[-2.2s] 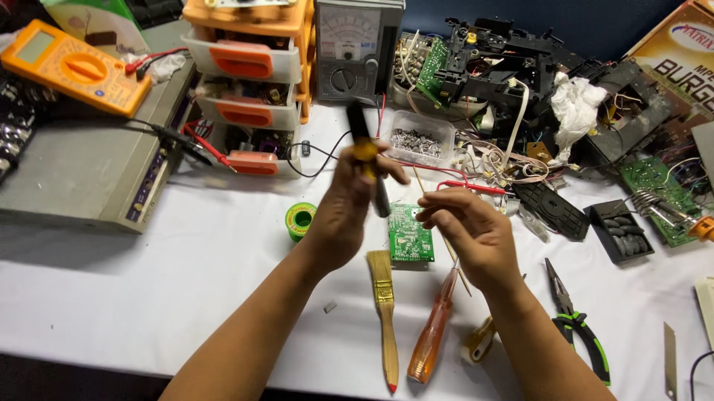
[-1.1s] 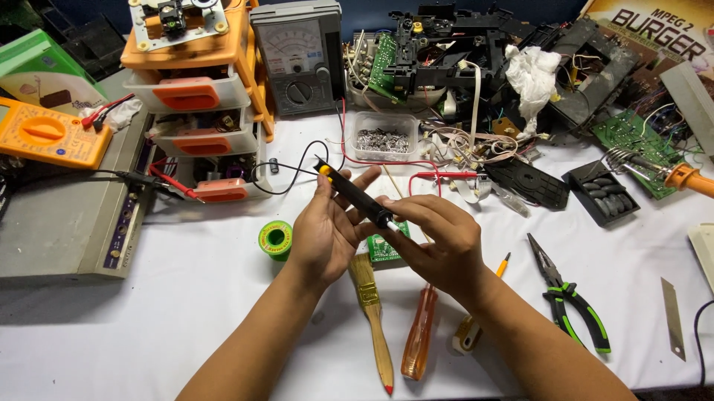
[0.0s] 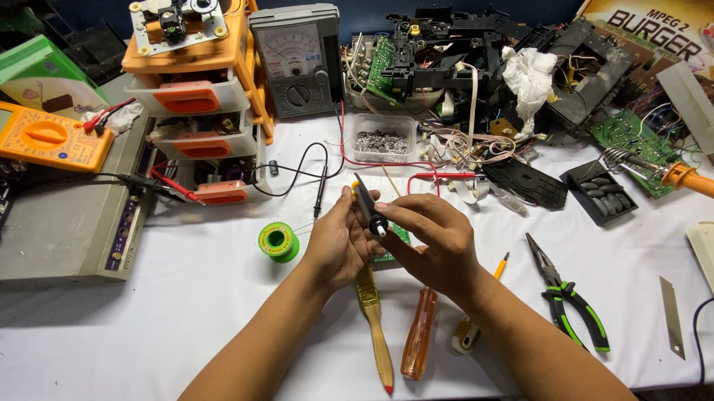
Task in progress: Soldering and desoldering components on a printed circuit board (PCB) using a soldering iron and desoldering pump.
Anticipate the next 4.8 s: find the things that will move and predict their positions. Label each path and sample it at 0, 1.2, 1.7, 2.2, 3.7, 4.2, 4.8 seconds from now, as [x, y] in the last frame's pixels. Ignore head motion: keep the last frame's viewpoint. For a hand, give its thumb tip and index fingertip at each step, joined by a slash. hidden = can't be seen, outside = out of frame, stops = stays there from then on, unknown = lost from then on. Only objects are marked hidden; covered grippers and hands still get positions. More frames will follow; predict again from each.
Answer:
black and yellow desoldering pump: [368, 207] [279, 163] [276, 161] [274, 162] [338, 215] [346, 205] [373, 187]
small green circuit board: [390, 245] [390, 245] [390, 245] [390, 245] [379, 230] [401, 200] [400, 215]
left hand: [345, 190]/[378, 197] [243, 169]/[275, 155] [239, 168]/[261, 156] [238, 169]/[263, 155] [347, 220]/[332, 211] [353, 211]/[343, 187] [370, 217]/[379, 196]

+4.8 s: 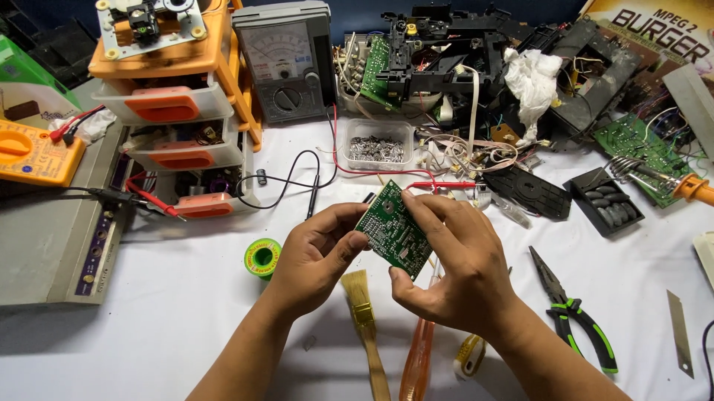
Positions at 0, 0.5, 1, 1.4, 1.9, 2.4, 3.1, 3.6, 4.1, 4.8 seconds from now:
small green circuit board: [396, 231] [394, 232] [393, 235] [389, 244] [396, 244] [394, 244] [395, 239] [400, 226] [339, 205] [339, 227]
left hand: [364, 238]/[374, 212] [363, 241]/[366, 217] [352, 242]/[368, 221] [355, 242]/[363, 235] [360, 242]/[374, 204] [359, 239]/[381, 213] [363, 236]/[374, 200] [379, 257]/[375, 214] [296, 198]/[330, 178] [288, 195]/[328, 194]
right hand: [399, 264]/[407, 195] [396, 268]/[405, 197] [399, 273]/[403, 200] [396, 281]/[395, 211] [382, 278]/[397, 212] [381, 279]/[394, 212] [380, 272]/[401, 207] [385, 256]/[411, 195] [460, 230]/[474, 178] outside

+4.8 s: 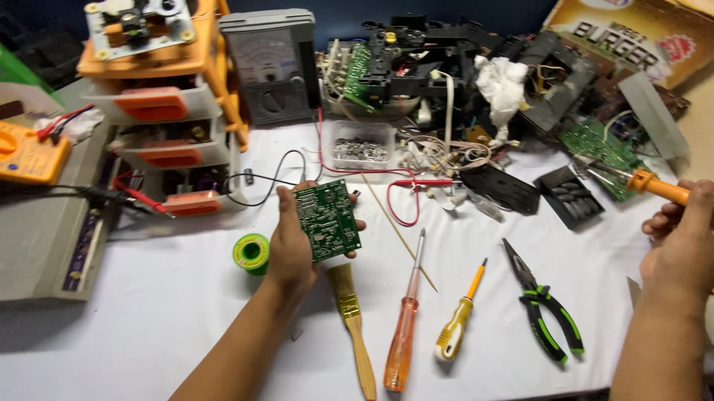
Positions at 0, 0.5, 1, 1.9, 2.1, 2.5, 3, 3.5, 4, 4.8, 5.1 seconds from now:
small green circuit board: [327, 221] [319, 222] [329, 223] [344, 229] [343, 228] [345, 231] [345, 232] [348, 233] [345, 231] [323, 215] [311, 211]
orange soldering iron: [653, 185] [641, 160] [624, 122] [456, 233] [457, 230] [457, 228] [459, 228] [465, 226] [468, 231] outside outside
left hand: [279, 189]/[317, 190] [268, 191]/[311, 191] [286, 186]/[324, 190] [304, 198]/[336, 204] [305, 199]/[335, 204] [307, 199]/[338, 206] [307, 197]/[339, 208] [313, 199]/[340, 215] [303, 189]/[336, 206] [285, 185]/[312, 185] [271, 180]/[297, 183]

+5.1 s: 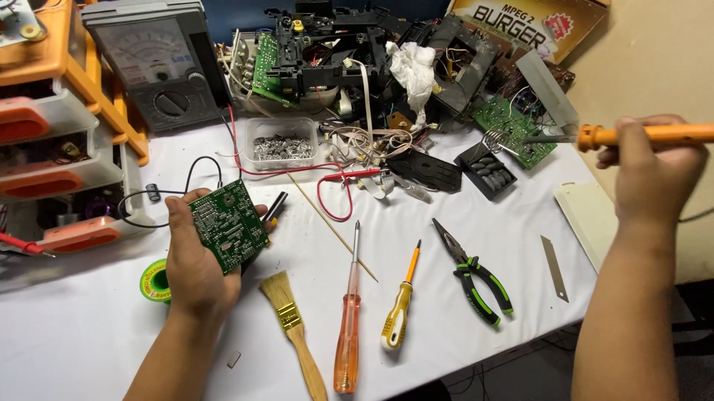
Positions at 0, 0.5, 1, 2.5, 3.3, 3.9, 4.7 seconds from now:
small green circuit board: [228, 226] [228, 224] [229, 226] [188, 219] [189, 220] [186, 219] [180, 222]
orange soldering iron: [608, 137] [558, 142] [549, 150] hidden hidden hidden hidden
green and black needle-nose pliers: [467, 266] [467, 266] [467, 266] [280, 197] [278, 201] [281, 207] [286, 206]
left hand: [170, 200]/[207, 197] [170, 199]/[207, 197] [181, 215]/[213, 203] [156, 244]/[181, 211] [159, 244]/[181, 215] [170, 244]/[180, 215] [159, 267]/[172, 223]
right hand: [625, 119]/[632, 131] [567, 128]/[572, 137] [485, 262]/[494, 236] [299, 199]/[276, 189] [291, 206]/[271, 195] [288, 209]/[275, 205] [294, 211]/[277, 200]

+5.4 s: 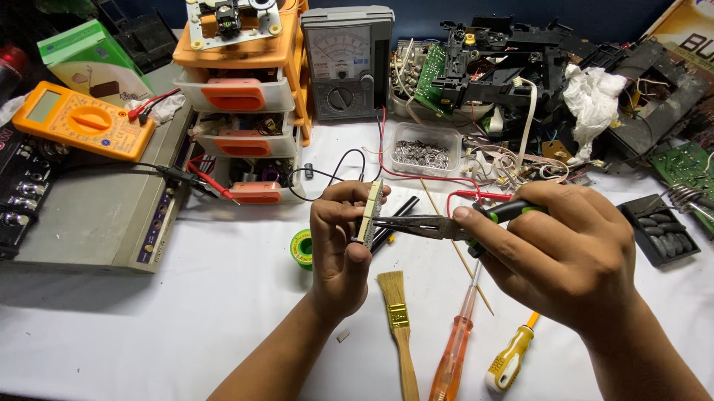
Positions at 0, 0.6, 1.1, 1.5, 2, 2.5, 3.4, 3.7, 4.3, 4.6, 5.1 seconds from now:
small green circuit board: [369, 215] [372, 216] [373, 220] [369, 220] [367, 223] [373, 227] [376, 221] [379, 215] [364, 197] stops
green and black needle-nose pliers: [476, 225] [480, 227] [480, 228] [482, 233] [484, 235] [490, 234] [495, 233] [495, 232] [470, 225] [471, 225] [472, 217]
left hand: [357, 251]/[358, 218] [359, 254]/[359, 218] [360, 263]/[359, 223] [360, 267]/[353, 223] [362, 274]/[349, 228] [377, 284]/[361, 236] [376, 272]/[364, 226] [368, 261]/[363, 216] [354, 229]/[352, 195] [354, 229]/[349, 196] [350, 222]/[355, 191]
right hand: [470, 231]/[457, 215] [470, 234]/[458, 214] [480, 232]/[463, 215] [468, 243]/[460, 219] [470, 248]/[460, 222] [480, 245]/[467, 220] [483, 241]/[470, 217] [487, 230]/[476, 218] [466, 232]/[454, 214] [463, 229]/[454, 212] [466, 220]/[452, 203]

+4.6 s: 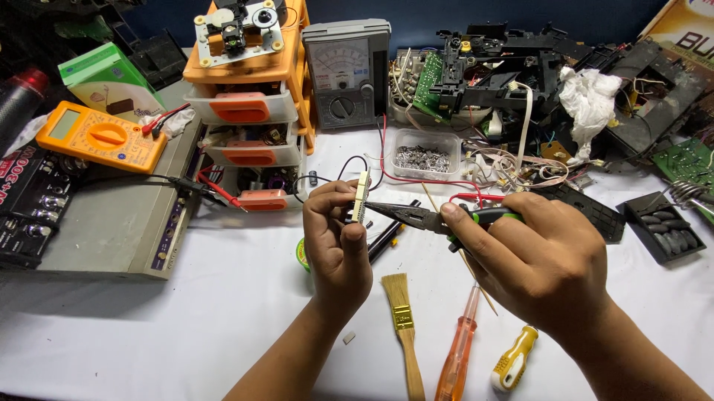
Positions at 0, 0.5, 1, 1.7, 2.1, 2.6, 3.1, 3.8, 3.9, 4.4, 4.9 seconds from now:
small green circuit board: [360, 200] [366, 199] [362, 199] [348, 205] [369, 217] [368, 216] [374, 221] [391, 228] [387, 228] [387, 233] [401, 235]
green and black needle-nose pliers: [461, 223] [463, 215] [458, 223] [479, 204] [478, 201] [478, 200] [556, 246] [559, 283] stops
left hand: [351, 230]/[348, 200] [348, 224]/[354, 195] [346, 225]/[349, 195] [301, 186]/[333, 181] [314, 183]/[376, 176] [316, 184]/[372, 180] [340, 204]/[365, 194] [362, 201]/[386, 203] [355, 195]/[383, 200] [354, 191]/[406, 204] [371, 193]/[400, 206]
right hand: [456, 227]/[447, 211] [459, 219]/[445, 203] [455, 230]/[443, 209] [490, 208]/[470, 187] [489, 205]/[470, 188] [492, 202]/[472, 187] [550, 272]/[550, 218] [564, 310]/[561, 284] [608, 300]/[604, 286] outside outside

